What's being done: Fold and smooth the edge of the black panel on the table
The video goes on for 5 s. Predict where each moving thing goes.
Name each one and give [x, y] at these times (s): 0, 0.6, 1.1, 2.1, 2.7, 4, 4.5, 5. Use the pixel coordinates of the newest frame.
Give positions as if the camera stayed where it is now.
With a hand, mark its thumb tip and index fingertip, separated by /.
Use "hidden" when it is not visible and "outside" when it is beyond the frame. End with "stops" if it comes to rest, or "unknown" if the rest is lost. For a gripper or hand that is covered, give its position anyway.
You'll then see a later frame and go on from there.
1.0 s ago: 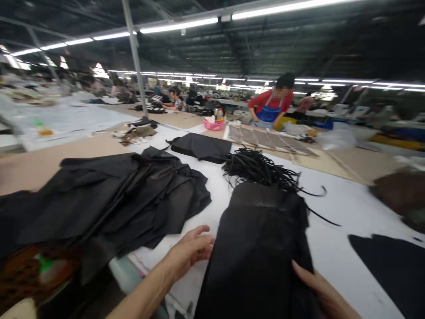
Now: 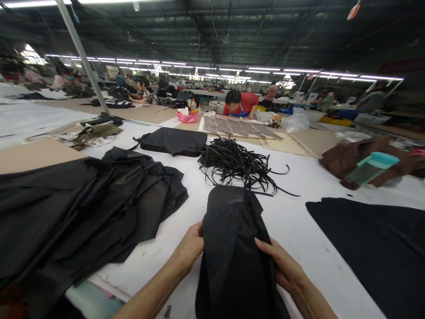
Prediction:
black fabric panel with a slit: [238, 257] [228, 244] [232, 240] [255, 269] [258, 271] [253, 261] [245, 261] [240, 268]
left hand: [221, 243]/[223, 221] [220, 206]/[225, 210] [216, 210]/[213, 225] [197, 228]/[201, 215] [216, 213]/[211, 220] [192, 204]/[188, 202] unknown
right hand: [254, 240]/[246, 234] [239, 228]/[244, 211] [257, 214]/[251, 224] [324, 244]/[312, 241] [305, 230]/[306, 238] [343, 235]/[342, 249] [342, 243]/[334, 250] [317, 240]/[318, 253]

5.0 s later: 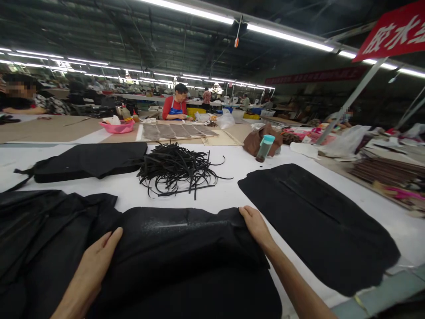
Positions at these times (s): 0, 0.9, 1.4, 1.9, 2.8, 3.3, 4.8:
black fabric panel with a slit: [187, 268] [171, 309] outside [180, 311] [170, 294] [171, 290] [189, 290]
left hand: [121, 229]/[119, 232] outside outside outside [161, 267]/[172, 256] [164, 260]/[174, 248] [142, 249]/[141, 257]
right hand: [240, 208]/[243, 218] [229, 275]/[220, 261] outside unknown

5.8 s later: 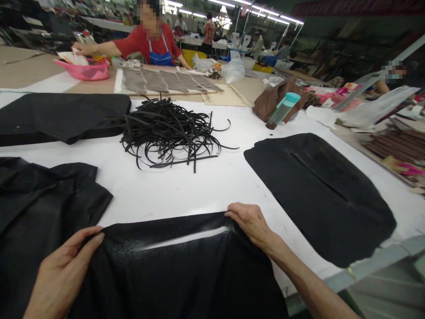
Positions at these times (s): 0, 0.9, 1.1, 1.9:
black fabric panel with a slit: [183, 279] [185, 278] [183, 282] [183, 288]
left hand: [105, 234]/[102, 229] [109, 229]/[113, 223] [100, 240]/[100, 231] [87, 269]/[95, 240]
right hand: [226, 212]/[229, 217] [230, 198]/[231, 206] [239, 209]/[239, 208] [238, 210]/[238, 208]

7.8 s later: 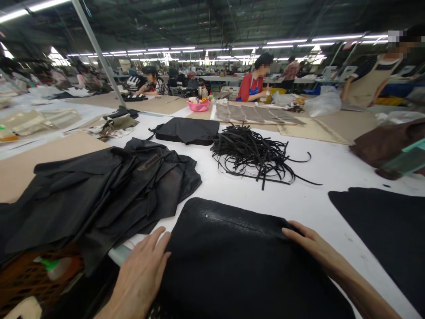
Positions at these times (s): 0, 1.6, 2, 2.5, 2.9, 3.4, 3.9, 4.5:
black fabric panel with a slit: [239, 270] [256, 273] [254, 270] [258, 266] [258, 265] [263, 264] [251, 266] [244, 270]
right hand: [284, 225]/[282, 221] [325, 275]/[313, 270] [323, 272]/[306, 249] [319, 269]/[306, 249] [321, 269]/[307, 249] [317, 266]/[306, 247] [316, 261]/[308, 245] [310, 259]/[307, 243]

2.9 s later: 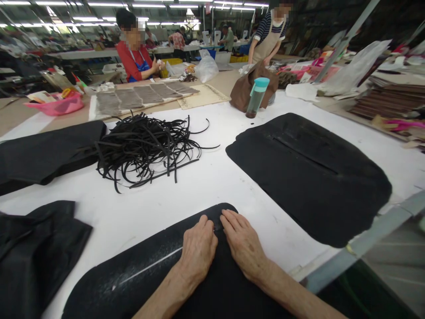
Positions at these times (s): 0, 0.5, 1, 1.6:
black fabric panel with a slit: [183, 284] [184, 283] [176, 294] [173, 303]
left hand: [208, 232]/[213, 235] [192, 225]/[193, 223] [104, 312]/[94, 281] [109, 314]/[92, 284]
right hand: [231, 229]/[220, 218] [228, 228]/[220, 216] [226, 225]/[219, 214] [222, 228]/[220, 211]

